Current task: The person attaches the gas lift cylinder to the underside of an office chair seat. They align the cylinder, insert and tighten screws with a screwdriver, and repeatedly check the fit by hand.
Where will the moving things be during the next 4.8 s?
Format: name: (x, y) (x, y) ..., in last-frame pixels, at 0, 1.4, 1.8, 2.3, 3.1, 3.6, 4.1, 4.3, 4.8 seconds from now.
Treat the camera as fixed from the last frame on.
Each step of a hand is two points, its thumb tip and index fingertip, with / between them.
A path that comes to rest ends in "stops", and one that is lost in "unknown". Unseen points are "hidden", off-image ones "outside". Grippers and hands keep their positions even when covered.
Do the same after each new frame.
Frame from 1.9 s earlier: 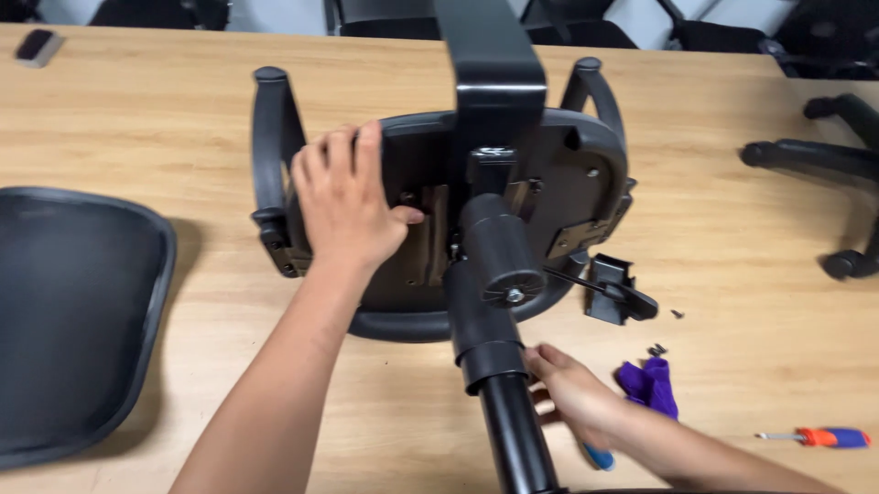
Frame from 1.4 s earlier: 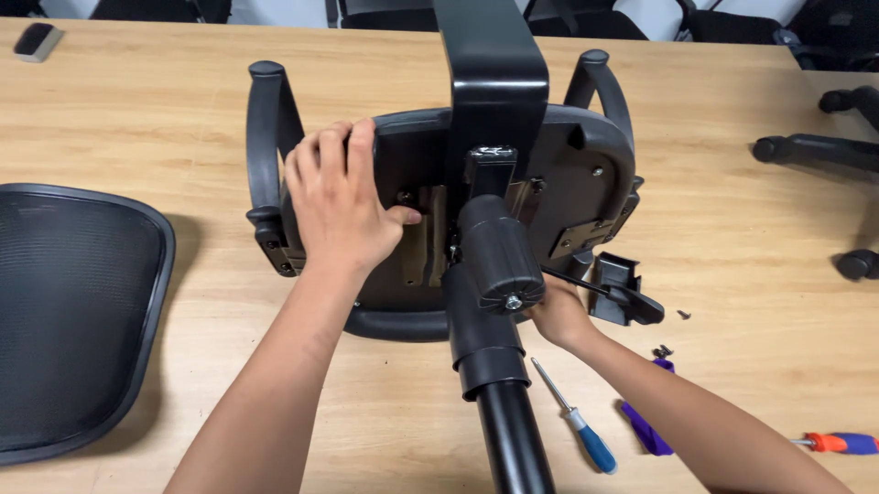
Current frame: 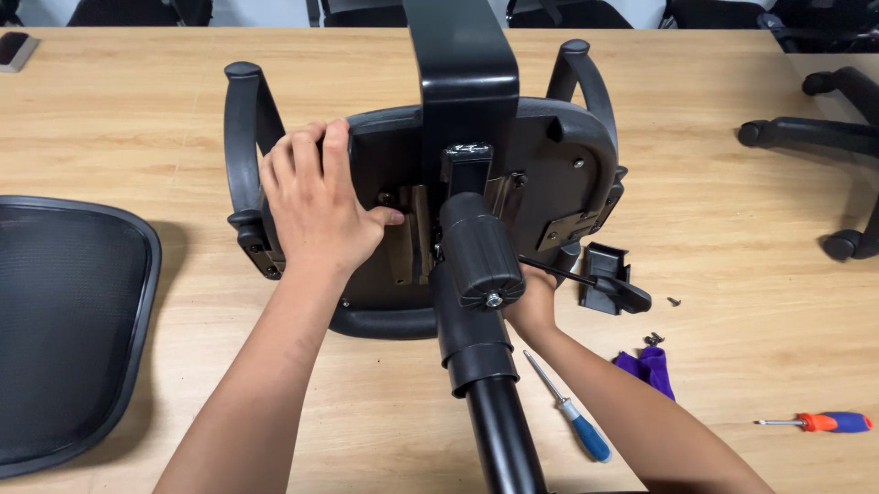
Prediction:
small black screw: hidden (515, 317) hidden hidden hidden (534, 324) (550, 327) stops
left hand: (398, 214)/(340, 122) (398, 218)/(344, 125) (395, 223)/(343, 134) (396, 220)/(344, 131) (408, 228)/(349, 130) (407, 223)/(348, 127) (407, 225)/(351, 129) (406, 225)/(350, 130) (420, 234)/(385, 131)
right hand: (502, 290)/(505, 270) (519, 316)/(520, 317) (473, 310)/(469, 282) (517, 359)/(474, 376) (519, 349)/(496, 360) (537, 335)/(531, 335) (560, 358)/(559, 360) (537, 365)/(508, 385) (473, 395)/(477, 390)

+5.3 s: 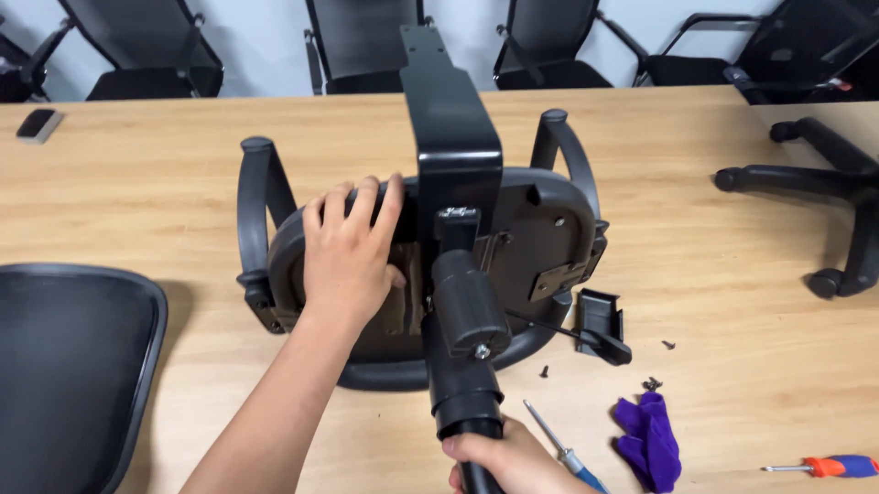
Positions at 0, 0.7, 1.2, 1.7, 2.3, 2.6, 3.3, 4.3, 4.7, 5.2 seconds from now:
blue and white screwdriver: (567, 457) (567, 457) (567, 457) (567, 457) (567, 457) (567, 457) (567, 457) (689, 349) (595, 331) (565, 328)
left hand: (395, 281)/(393, 178) (392, 276)/(388, 185) (428, 293)/(403, 180) (435, 251)/(423, 193) (469, 194)/(460, 191) (462, 182)/(454, 184) (457, 176)/(451, 187) (463, 177)/(425, 207) (465, 174)/(446, 196) (462, 176)/(456, 186)
right hand: (449, 448)/(455, 446) (467, 431)/(457, 456) (458, 444)/(459, 453) (457, 446)/(461, 448) (453, 449)/(457, 446) (470, 452)/(470, 437) (578, 355)/(587, 335) (689, 377)/(693, 360) (602, 366)/(611, 329) (571, 357)/(581, 326)

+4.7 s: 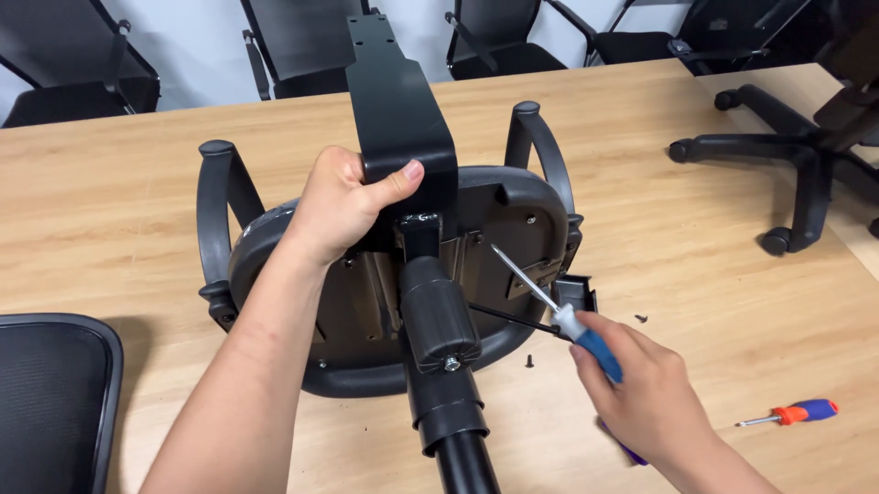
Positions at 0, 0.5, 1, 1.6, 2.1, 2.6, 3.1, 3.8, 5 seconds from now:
blue and white screwdriver: (566, 320) (534, 321) (512, 327) (518, 325) (518, 321) (517, 320) (517, 316) (524, 313) (526, 307)
right hand: (575, 354)/(581, 316) (544, 349)/(551, 316) (533, 336)/(521, 333) (525, 346)/(507, 333) (523, 334)/(517, 318) (536, 336)/(519, 320) (538, 337)/(524, 313) (517, 351)/(535, 314) (529, 329)/(534, 304)

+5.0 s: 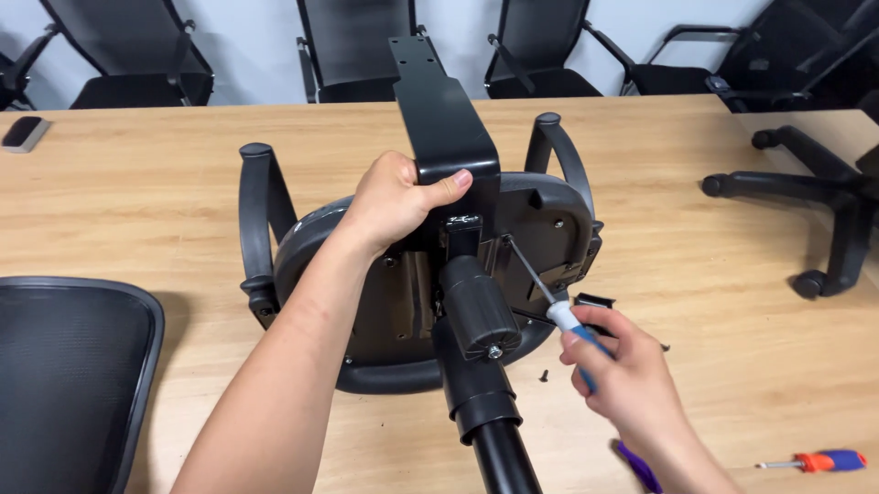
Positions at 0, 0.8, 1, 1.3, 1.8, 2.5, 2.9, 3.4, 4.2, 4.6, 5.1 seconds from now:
black office chair seat with gas lift assembly: (435, 281) (441, 280) (442, 281) (439, 282) (447, 280) (443, 275) (443, 270) (450, 261) (447, 284) (445, 283) (440, 281)
blue and white screwdriver: (562, 316) (539, 338) (550, 364) (529, 382) (528, 389) (523, 393) (546, 443) (534, 418) stops
small black screw: (544, 375) (544, 375) (544, 375) (544, 375) (544, 375) (544, 375) (544, 375) (544, 375) hidden hidden (394, 277)
left hand: (469, 182)/(458, 192) (470, 192)/(457, 201) (470, 193)/(455, 204) (470, 191)/(461, 193) (483, 216)/(456, 177) (489, 218)/(456, 181) (482, 217)/(456, 182) (488, 223)/(457, 191) (500, 223)/(465, 184) stops
right hand: (563, 337)/(569, 314) (540, 358)/(533, 356) (540, 371)/(538, 368) (498, 401)/(503, 389) (502, 415)/(503, 392) (531, 394)/(516, 397) (550, 465)/(548, 446) (526, 430)/(522, 408) (527, 402)/(523, 388) (391, 341)/(387, 331) (401, 296)/(397, 286)

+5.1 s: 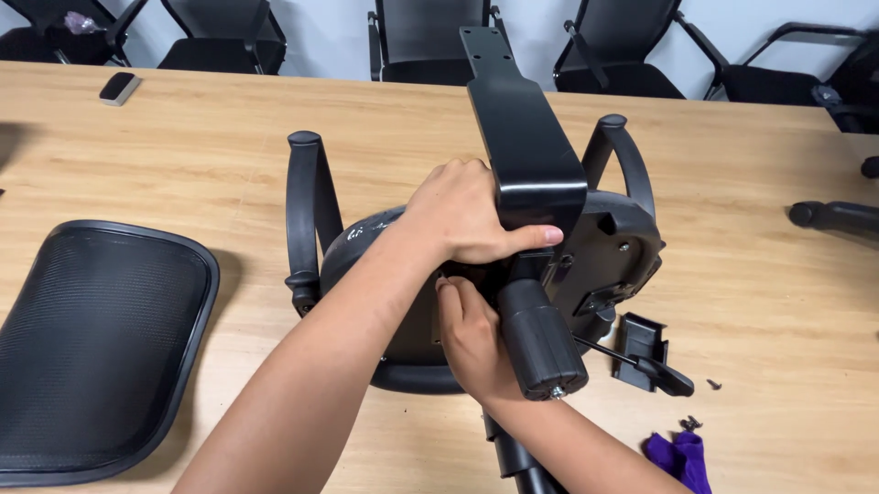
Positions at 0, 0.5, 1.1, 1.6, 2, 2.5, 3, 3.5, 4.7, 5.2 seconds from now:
black office chair seat with gas lift assembly: (488, 288) (492, 289) (507, 279) (484, 264) (473, 259) (480, 267) (500, 276) (495, 284) (485, 283) (485, 285)
small black screw: (442, 279) hidden hidden hidden hidden (545, 395) hidden hidden (579, 412) (579, 412)
left hand: (559, 241)/(517, 206) (558, 242)/(521, 203) (527, 233)/(510, 187) (478, 201)/(460, 194) (471, 187)/(452, 196) (469, 196)/(451, 195) (497, 211)/(470, 148) (513, 227)/(484, 185) (521, 228)/(495, 198) (527, 236)/(497, 201)
right hand: (445, 297)/(443, 287) (461, 361)/(452, 354) (567, 385)/(565, 380) (523, 381)/(515, 387) (546, 398)/(525, 401) (556, 391)/(542, 402) (570, 375)/(565, 390) (566, 415)/(569, 415) (667, 349)/(627, 366) (555, 481)/(543, 459)

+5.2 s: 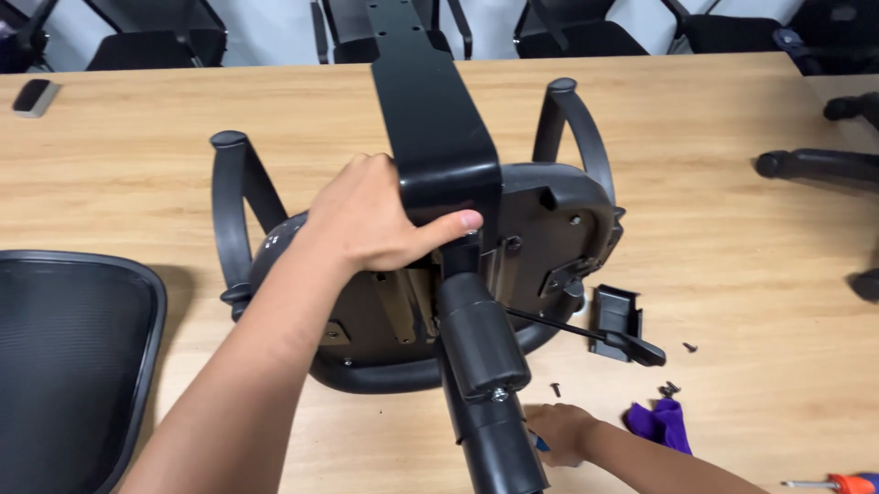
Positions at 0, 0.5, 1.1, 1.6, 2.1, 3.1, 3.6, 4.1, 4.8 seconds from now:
blue and white screwdriver: (533, 438) (601, 417) (603, 355) (596, 351) (576, 355) (601, 361) (603, 343) (596, 361) (565, 421)
left hand: (476, 222)/(446, 187) (478, 217)/(450, 178) (478, 217)/(442, 189) (478, 220)/(443, 188) (477, 220)/(451, 188) (475, 215)/(464, 179) (476, 217)/(465, 176) (478, 218)/(462, 154) (475, 216)/(467, 154)
right hand: (542, 459)/(530, 438) (637, 448)/(608, 426) (609, 354)/(566, 347) (577, 360)/(578, 339) (587, 352)/(560, 354) (588, 367)/(586, 340) (599, 368)/(591, 342) (590, 377)/(585, 372) (538, 421)/(536, 427)

